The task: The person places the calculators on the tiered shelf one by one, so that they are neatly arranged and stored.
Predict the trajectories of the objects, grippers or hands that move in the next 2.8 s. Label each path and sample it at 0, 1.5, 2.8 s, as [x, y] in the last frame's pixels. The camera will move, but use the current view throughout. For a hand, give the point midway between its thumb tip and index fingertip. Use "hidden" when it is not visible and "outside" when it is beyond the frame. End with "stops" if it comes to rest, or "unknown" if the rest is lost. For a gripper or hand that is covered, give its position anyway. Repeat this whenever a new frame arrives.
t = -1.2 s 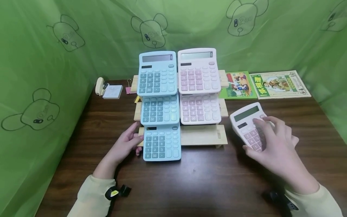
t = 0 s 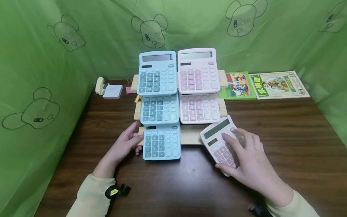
pink calculator: [224, 145] [206, 147] [200, 140]
right hand: [220, 152] [208, 158] [205, 150]

